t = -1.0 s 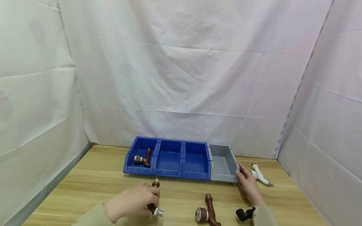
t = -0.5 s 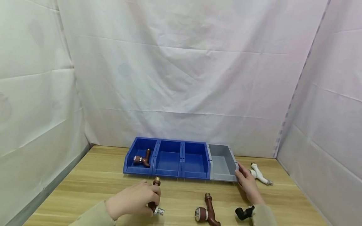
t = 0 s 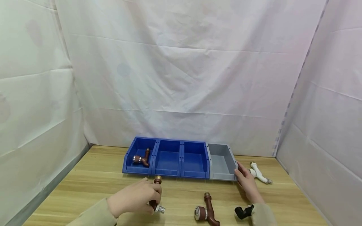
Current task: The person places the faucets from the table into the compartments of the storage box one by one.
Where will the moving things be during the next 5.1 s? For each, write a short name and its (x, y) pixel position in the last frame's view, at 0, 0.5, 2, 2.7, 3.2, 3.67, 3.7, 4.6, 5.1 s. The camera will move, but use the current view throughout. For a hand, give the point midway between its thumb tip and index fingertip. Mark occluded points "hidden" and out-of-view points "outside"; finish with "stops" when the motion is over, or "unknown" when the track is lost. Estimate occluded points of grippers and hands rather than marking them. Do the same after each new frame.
brown faucet with silver nozzle: (155, 198) (156, 194) (157, 185) (158, 182) (159, 179) (160, 176) (160, 176) (161, 169) (162, 167)
left hand: (154, 214) (155, 210) (157, 201) (157, 196) (159, 193) (161, 189) (161, 189) (163, 182) (165, 179)

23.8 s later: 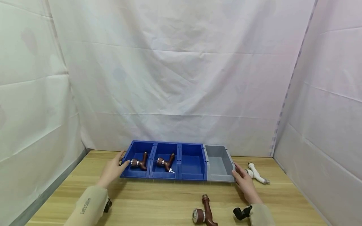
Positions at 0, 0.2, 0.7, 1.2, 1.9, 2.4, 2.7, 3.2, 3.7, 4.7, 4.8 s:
right hand: (235, 167) (234, 167) (235, 168) (234, 169) (234, 168) (235, 165) (232, 163) (223, 166) (206, 188) (200, 218) (199, 219)

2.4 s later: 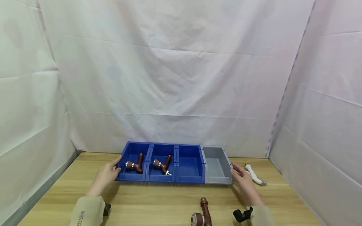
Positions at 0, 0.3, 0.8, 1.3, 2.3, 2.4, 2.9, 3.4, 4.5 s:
right hand: (233, 167) (230, 164) (221, 168) (205, 191) (199, 222) (199, 224) (198, 224) (201, 225) (201, 223)

